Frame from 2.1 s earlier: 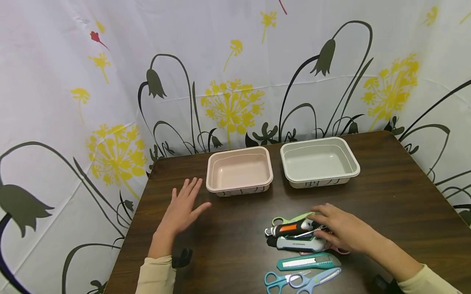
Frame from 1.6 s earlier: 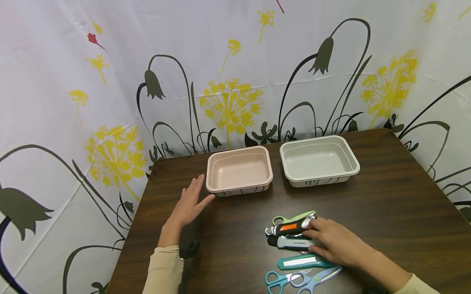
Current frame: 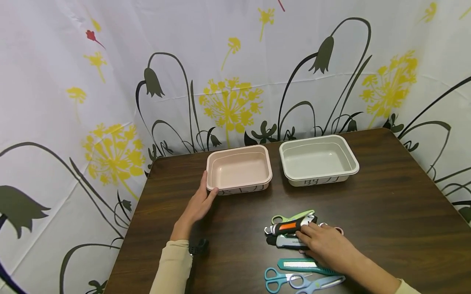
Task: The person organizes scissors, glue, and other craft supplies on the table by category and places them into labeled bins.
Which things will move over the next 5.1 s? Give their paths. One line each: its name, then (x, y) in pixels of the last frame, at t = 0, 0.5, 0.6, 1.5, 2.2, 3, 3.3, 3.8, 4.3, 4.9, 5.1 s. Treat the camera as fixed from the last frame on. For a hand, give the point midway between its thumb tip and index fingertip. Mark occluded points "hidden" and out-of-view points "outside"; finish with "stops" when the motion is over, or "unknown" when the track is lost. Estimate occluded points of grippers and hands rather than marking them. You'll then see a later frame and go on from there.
gray utility knife with black end: (294, 242) (295, 244) (294, 245) (265, 190) (254, 180) (246, 180) stops
right hand: (289, 242) (291, 241) (290, 241) (262, 191) (251, 179) (243, 179) (243, 180) (243, 181) (245, 182) (260, 187) (273, 196)

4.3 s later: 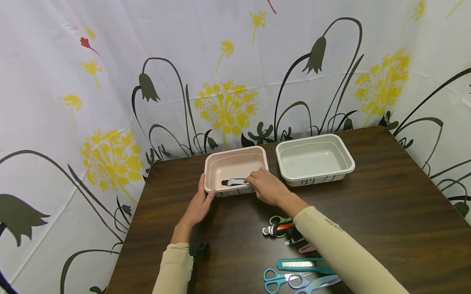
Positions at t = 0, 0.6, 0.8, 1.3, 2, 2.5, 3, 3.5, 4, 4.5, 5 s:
black and orange utility knife: (286, 227) (286, 227) (286, 227) (286, 227) (288, 226) (289, 226) (291, 226) (287, 221) (271, 198) (256, 178) (249, 180)
right hand: (242, 183) (257, 188) (270, 197) (284, 222) (282, 223) (282, 224) (283, 227) (281, 223) (265, 199) (249, 176) (244, 179)

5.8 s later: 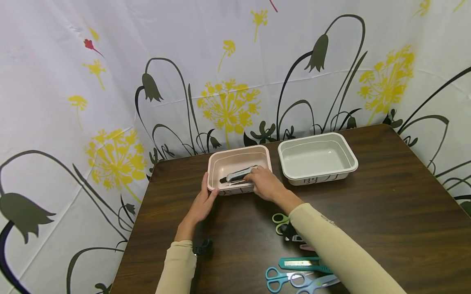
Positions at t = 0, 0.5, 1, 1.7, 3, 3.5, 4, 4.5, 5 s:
slim black and silver utility knife: (299, 238) (299, 238) (299, 238) (299, 238) (306, 237) (307, 235) (301, 213) (277, 193) (262, 178)
right hand: (242, 181) (243, 183) (275, 202) (298, 230) (304, 235) (302, 234) (294, 213) (272, 191) (256, 177)

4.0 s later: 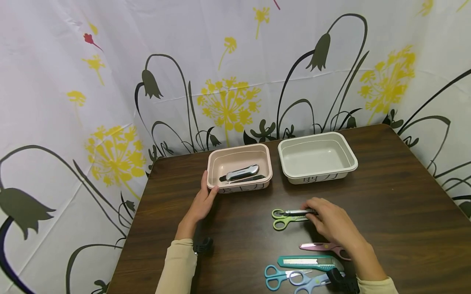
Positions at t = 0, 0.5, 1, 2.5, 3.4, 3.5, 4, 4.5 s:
slim black and silver utility knife: (302, 212) (278, 192) (263, 177) (249, 179) (253, 181) stops
right hand: (293, 211) (272, 190) (256, 176) (244, 183) (262, 198) (268, 206) (292, 250) (300, 260)

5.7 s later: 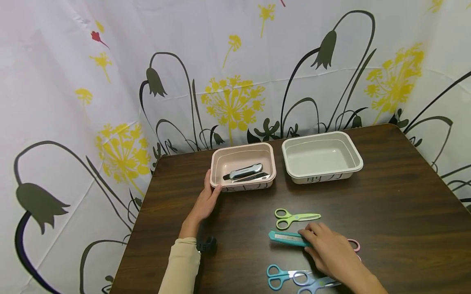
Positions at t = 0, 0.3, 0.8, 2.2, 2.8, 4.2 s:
teal utility knife: (298, 240) (290, 215) (273, 187) (253, 179) stops
right hand: (292, 238) (283, 214) (269, 187) (248, 179) (245, 179) (244, 181)

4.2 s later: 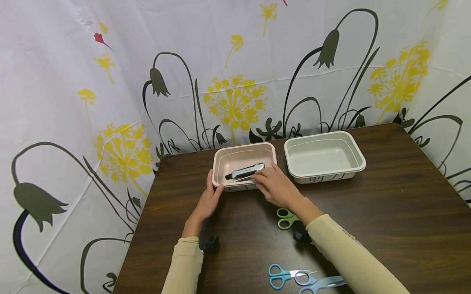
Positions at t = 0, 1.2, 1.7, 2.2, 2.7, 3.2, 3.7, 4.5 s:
green scissors: (293, 218) (295, 218) (296, 218) (299, 221) (309, 198) (329, 161) (325, 165) (321, 172)
right hand: (245, 180) (289, 214) (292, 217) (297, 221) (307, 198) (328, 162) (325, 163) (322, 166)

